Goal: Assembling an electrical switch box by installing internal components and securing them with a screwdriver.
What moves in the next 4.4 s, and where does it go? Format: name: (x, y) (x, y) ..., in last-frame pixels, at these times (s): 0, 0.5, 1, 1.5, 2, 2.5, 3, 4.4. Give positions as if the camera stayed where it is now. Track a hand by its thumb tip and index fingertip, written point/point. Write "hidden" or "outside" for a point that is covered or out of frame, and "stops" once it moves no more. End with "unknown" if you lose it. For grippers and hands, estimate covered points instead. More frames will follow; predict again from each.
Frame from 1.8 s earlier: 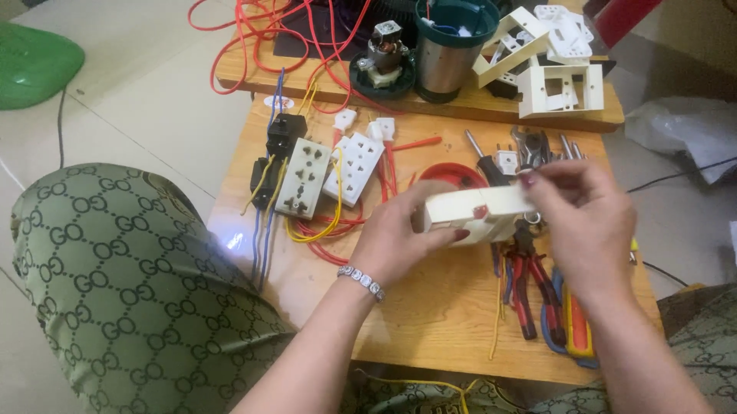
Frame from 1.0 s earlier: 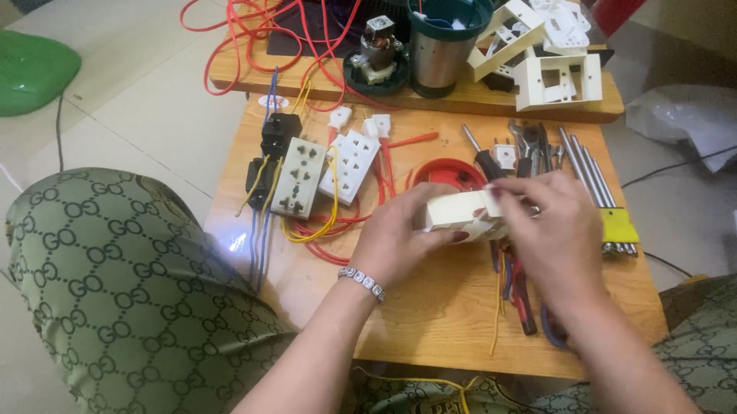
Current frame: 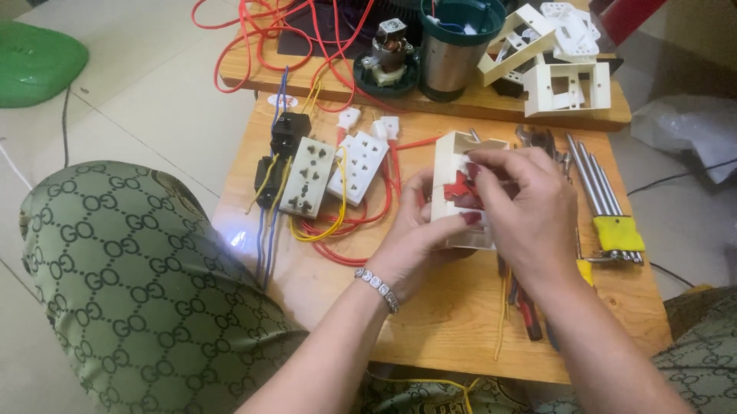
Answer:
cream plastic switch box: (465, 191) (449, 200) (433, 213) (436, 214) (433, 209) (438, 214) (448, 227) (449, 180)
small white cleaning wad: (466, 169) (475, 157) (481, 164) (487, 170) (493, 176) (461, 172) hidden (497, 183)
left hand: (461, 225)/(440, 171) (413, 152)/(430, 177) (386, 162)/(422, 176) (392, 164)/(428, 178) (408, 172)/(436, 166) (423, 153)/(448, 182) (450, 191)/(459, 182) (387, 163)/(434, 171)
right hand: (480, 173)/(474, 160) (482, 170)/(480, 149) (454, 187)/(455, 177) (444, 182)/(442, 178) (502, 183)/(501, 172) (473, 185)/(488, 175) (485, 199)/(479, 186) (499, 191)/(497, 188)

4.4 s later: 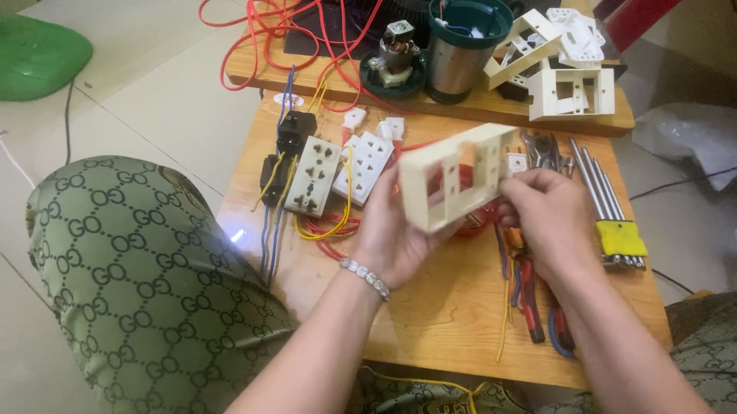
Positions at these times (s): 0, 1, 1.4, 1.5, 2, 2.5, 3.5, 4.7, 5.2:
cream plastic switch box: (457, 177) (445, 225) (460, 227) (460, 227) (467, 226) (467, 218) stops
small white cleaning wad: (504, 182) (511, 234) (501, 243) (495, 241) hidden hidden hidden hidden hidden
left hand: (395, 159)/(442, 168) (431, 237)/(421, 196) (441, 251)/(451, 200) (441, 249)/(451, 199) (443, 249)/(462, 195) (458, 240)/(472, 202) stops
right hand: (506, 189)/(504, 187) (487, 258)/(484, 220) (504, 262)/(501, 230) (499, 255)/(497, 235) (482, 262)/(480, 260) (496, 263)/(487, 249) (489, 258)/(485, 243) (503, 267)/(481, 239) (493, 262)/(484, 237)

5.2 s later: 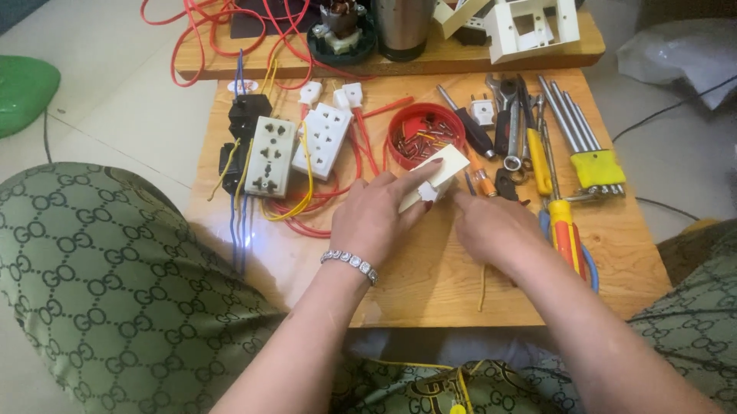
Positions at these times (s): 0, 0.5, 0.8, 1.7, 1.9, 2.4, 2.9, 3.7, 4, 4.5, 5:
cream plastic switch box: (431, 179) (424, 182) (427, 196) (450, 207) (445, 205) (446, 205) (457, 225) (454, 165) (459, 180) (462, 173) (454, 172)
small white cleaning wad: hidden (454, 207) (464, 208) (470, 198) hidden hidden hidden hidden hidden hidden hidden
left hand: (424, 203)/(433, 163) (421, 196)/(425, 161) (411, 193)/(417, 162) (464, 243)/(431, 180) (468, 239)/(430, 180) (461, 233)/(428, 180) (459, 258)/(449, 194) (434, 195)/(425, 161) (431, 191)/(432, 161) (432, 185)/(431, 159) (426, 188)/(425, 160)
right hand: (465, 222)/(457, 200) (457, 233)/(462, 215) (471, 218)/(470, 211) (477, 200)/(485, 183) (466, 198)/(463, 194) (474, 203)/(458, 196) (472, 214)/(476, 182) (432, 217)/(439, 223) (446, 234)/(455, 232) (432, 242)/(433, 230) (434, 250)/(435, 244)

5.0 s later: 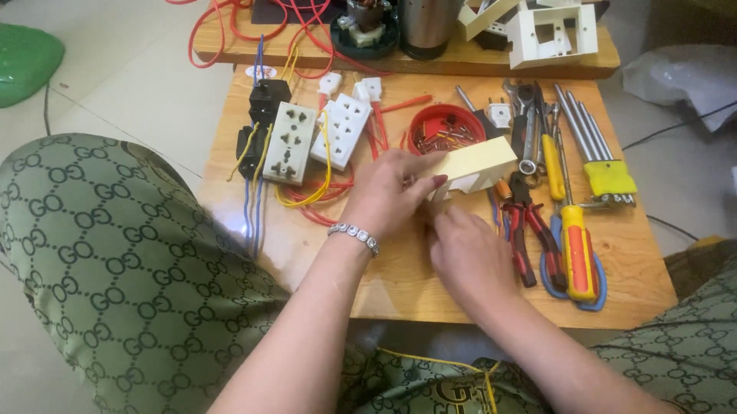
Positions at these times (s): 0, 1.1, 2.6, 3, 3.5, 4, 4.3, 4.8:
cream plastic switch box: (468, 168) (471, 165) (468, 187) (469, 191) (470, 187) (465, 186) (456, 187) (457, 182)
left hand: (439, 182)/(439, 155) (440, 179)/(442, 154) (438, 186)/(444, 162) (437, 189)/(444, 166) (436, 187)/(443, 165) (448, 201)/(441, 164) (436, 201)/(438, 164) (447, 194)/(460, 168)
right hand: (441, 244)/(442, 239) (436, 233)/(439, 234) (469, 222)/(464, 216) (457, 224)/(455, 221) (445, 224)/(451, 221) (507, 218)/(511, 215) (493, 211)/(502, 208) (470, 234)/(479, 229)

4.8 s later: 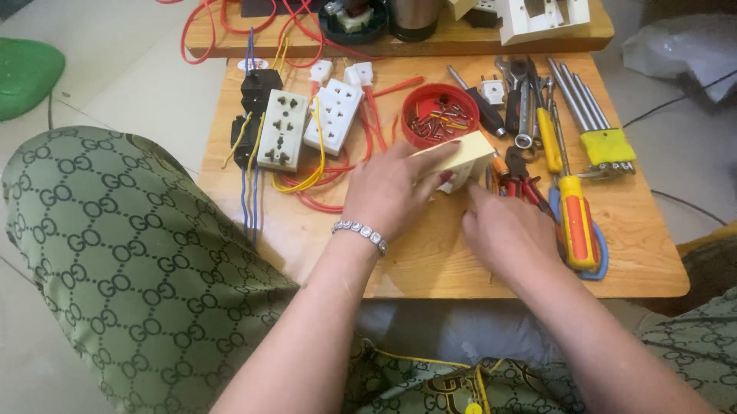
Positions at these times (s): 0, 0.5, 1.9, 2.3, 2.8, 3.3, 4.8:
cream plastic switch box: (450, 163) (449, 165) (451, 163) (451, 163) (449, 166) (450, 164) (446, 178)
right hand: (466, 216)/(476, 211) (472, 205)/(472, 181) (482, 216)/(479, 188) (469, 219)/(474, 193) (463, 220)/(473, 192) (474, 222)/(472, 190) (466, 202)/(464, 194)

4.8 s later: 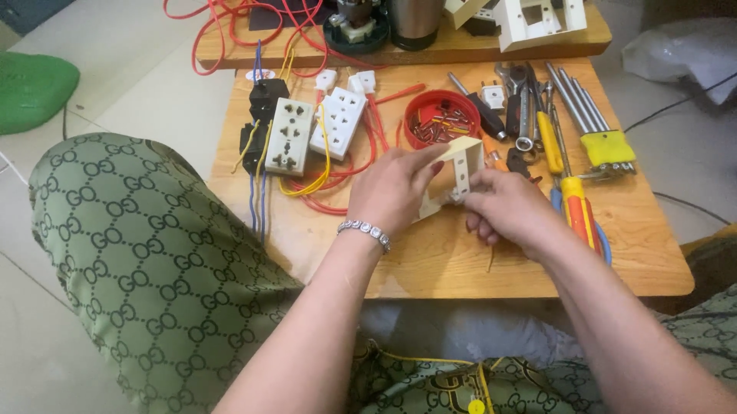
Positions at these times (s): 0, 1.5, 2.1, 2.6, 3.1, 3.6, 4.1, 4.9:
cream plastic switch box: (447, 177) (421, 165) (410, 164) (439, 156) (399, 158) (421, 170) stops
small white cleaning wad: (457, 197) hidden hidden hidden (443, 177) hidden hidden hidden
left hand: (437, 164)/(442, 148) (415, 131)/(408, 110) (403, 120)/(389, 103) (459, 156)/(450, 109) (391, 116)/(377, 97) (437, 142)/(408, 114) (432, 140)/(402, 113) (418, 137)/(406, 113)
right hand: (467, 201)/(465, 193) (433, 217)/(431, 218) (446, 197)/(446, 193) (430, 198)/(440, 211) (457, 177)/(462, 187) (444, 198)/(450, 194) (436, 209)/(432, 202) (452, 214)/(440, 198)

